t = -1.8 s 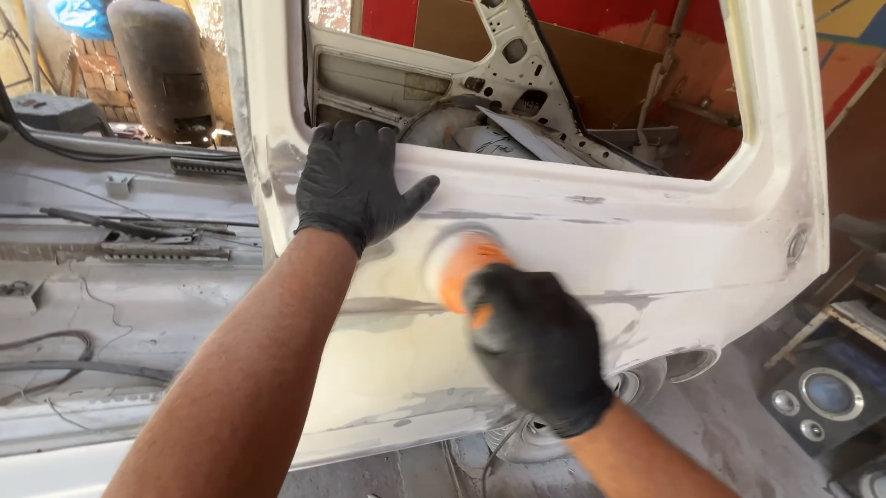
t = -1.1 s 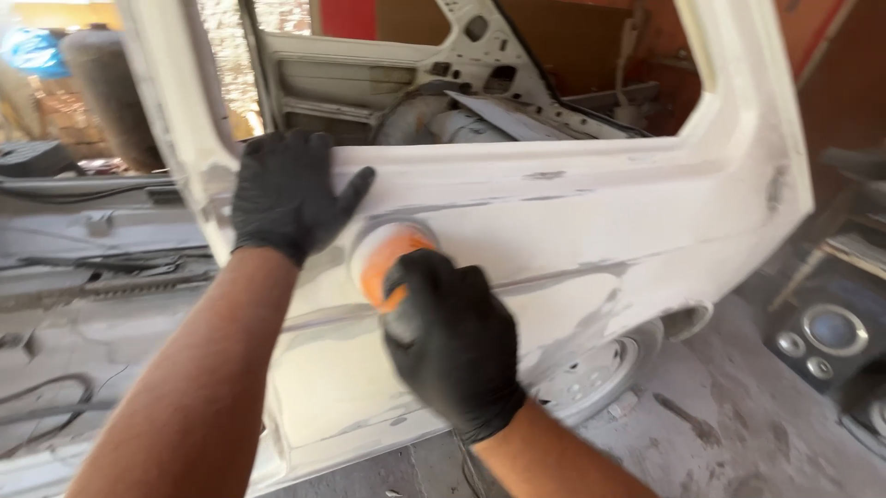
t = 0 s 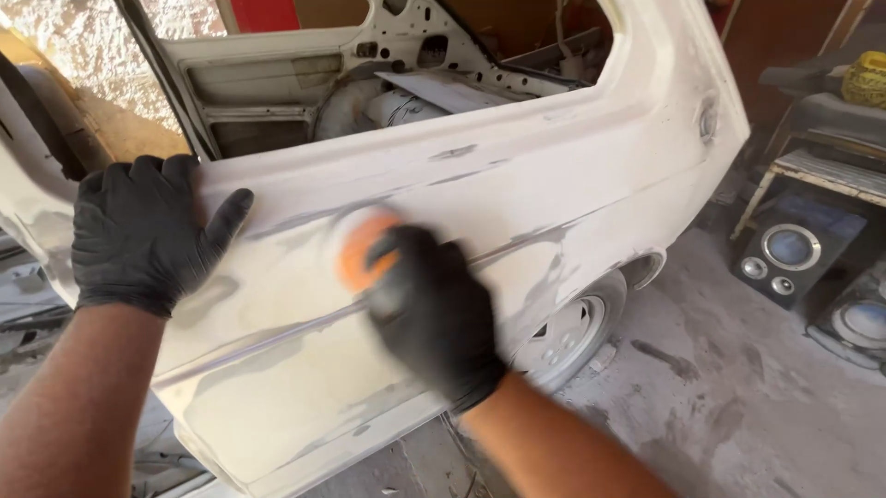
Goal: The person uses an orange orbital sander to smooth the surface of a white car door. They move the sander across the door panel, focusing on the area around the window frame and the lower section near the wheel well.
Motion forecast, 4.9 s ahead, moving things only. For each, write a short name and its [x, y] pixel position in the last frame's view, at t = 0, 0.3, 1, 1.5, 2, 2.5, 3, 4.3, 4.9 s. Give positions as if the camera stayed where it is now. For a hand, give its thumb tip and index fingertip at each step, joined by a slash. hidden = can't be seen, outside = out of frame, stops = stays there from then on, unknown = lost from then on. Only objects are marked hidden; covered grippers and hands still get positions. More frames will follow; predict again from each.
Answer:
orange orbital sander: [371, 253] [529, 216] [549, 218] [526, 230] [514, 232] [486, 244] [472, 246] [497, 235] [510, 229]
left hand: [246, 199]/[184, 184] [270, 226]/[215, 144] [245, 245]/[176, 137] [253, 204]/[161, 199] [249, 205]/[159, 196] [255, 202]/[163, 188] [254, 198]/[167, 188] [252, 195]/[164, 179] [255, 193]/[166, 187]
right hand: [390, 291]/[378, 259] [532, 219]/[571, 188] [556, 223]/[594, 194] [529, 235]/[569, 208] [521, 238]/[561, 209] [493, 257]/[528, 224] [477, 260]/[508, 230] [505, 249]/[541, 218] [519, 244]/[559, 221]

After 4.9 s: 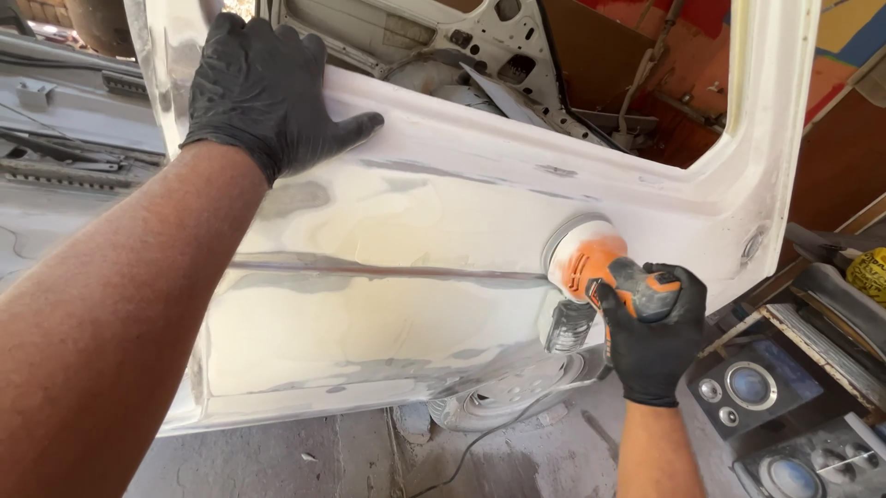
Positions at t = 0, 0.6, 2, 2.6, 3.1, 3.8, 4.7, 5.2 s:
orange orbital sander: [601, 267] [575, 265] [606, 267] [571, 267] [575, 266] [590, 267] [601, 271] [605, 271]
right hand: [603, 284]/[656, 280] [576, 282]/[631, 269] [611, 281]/[661, 272] [566, 289]/[620, 272] [570, 288]/[627, 271] [590, 286]/[644, 280] [605, 289]/[659, 278] [608, 288]/[663, 278]

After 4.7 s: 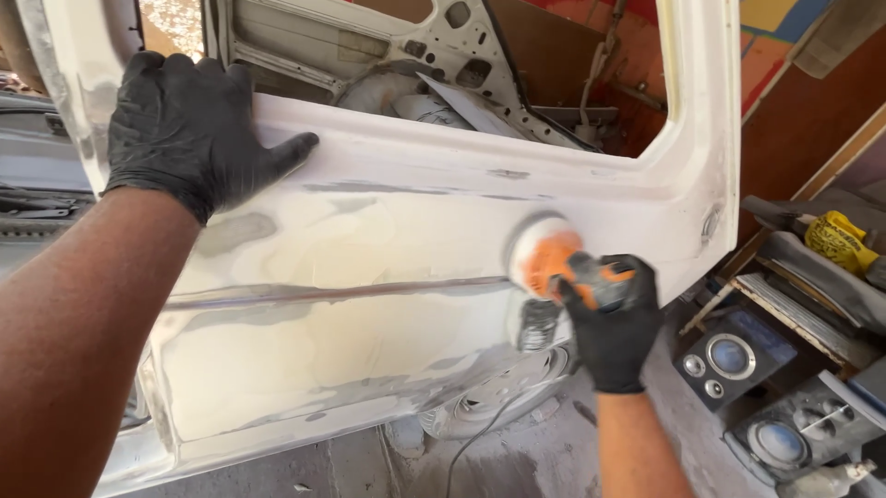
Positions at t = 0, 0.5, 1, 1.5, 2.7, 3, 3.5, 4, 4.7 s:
orange orbital sander: [559, 264] [563, 263] [579, 260] [571, 260] [566, 258] [568, 254] [565, 261] [541, 265] [544, 263]
right hand: [564, 281]/[613, 265] [567, 279]/[617, 264] [589, 273]/[635, 261] [576, 277]/[620, 254] [573, 273]/[620, 253] [581, 264]/[627, 249] [571, 277]/[621, 263] [547, 280]/[597, 269] [545, 280]/[595, 269]

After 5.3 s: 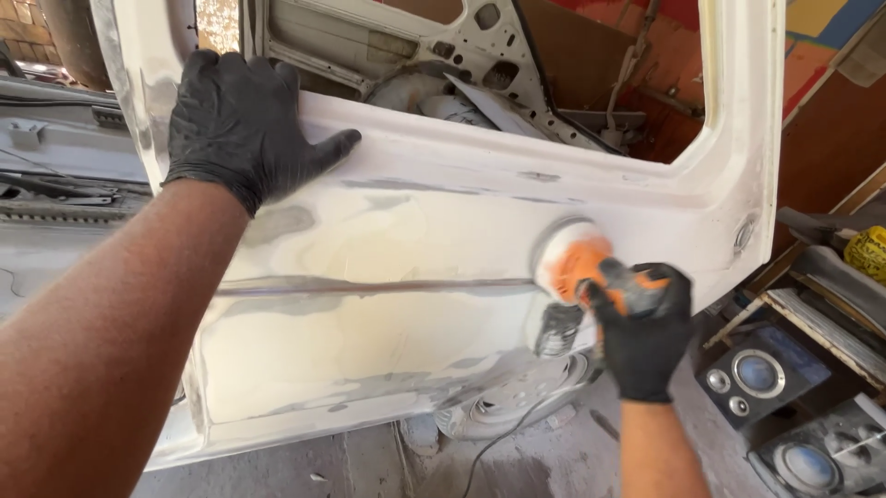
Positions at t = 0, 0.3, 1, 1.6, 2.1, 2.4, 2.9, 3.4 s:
orange orbital sander: [587, 268] [548, 272] [587, 270] [580, 266] [558, 267] [533, 269] stops
right hand: [593, 285]/[647, 274] [548, 295]/[601, 279] [589, 288]/[643, 280] [585, 280]/[636, 273] [563, 287]/[614, 276] [528, 296]/[580, 275] [528, 289]/[581, 269] [534, 285]/[585, 274]

